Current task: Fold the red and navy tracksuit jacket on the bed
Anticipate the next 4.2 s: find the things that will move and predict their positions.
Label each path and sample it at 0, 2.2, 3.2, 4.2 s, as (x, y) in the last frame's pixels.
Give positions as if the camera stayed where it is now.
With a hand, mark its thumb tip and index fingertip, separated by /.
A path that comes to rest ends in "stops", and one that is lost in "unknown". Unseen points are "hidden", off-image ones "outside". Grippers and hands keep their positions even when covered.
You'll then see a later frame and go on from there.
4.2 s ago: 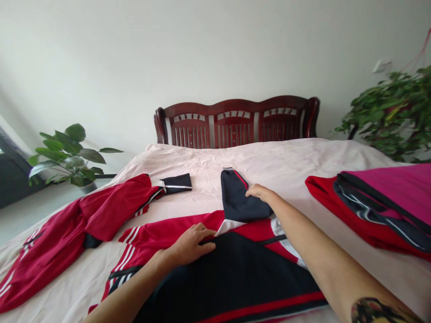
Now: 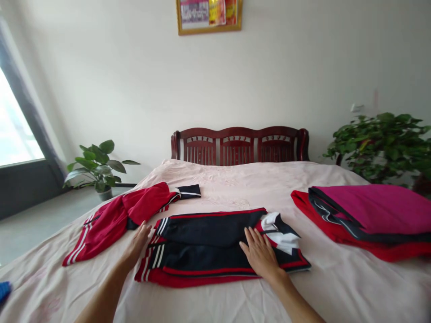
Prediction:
left hand: (145, 227)/(148, 219) (163, 250)/(160, 243) (161, 248)/(161, 243) (159, 245)/(158, 246)

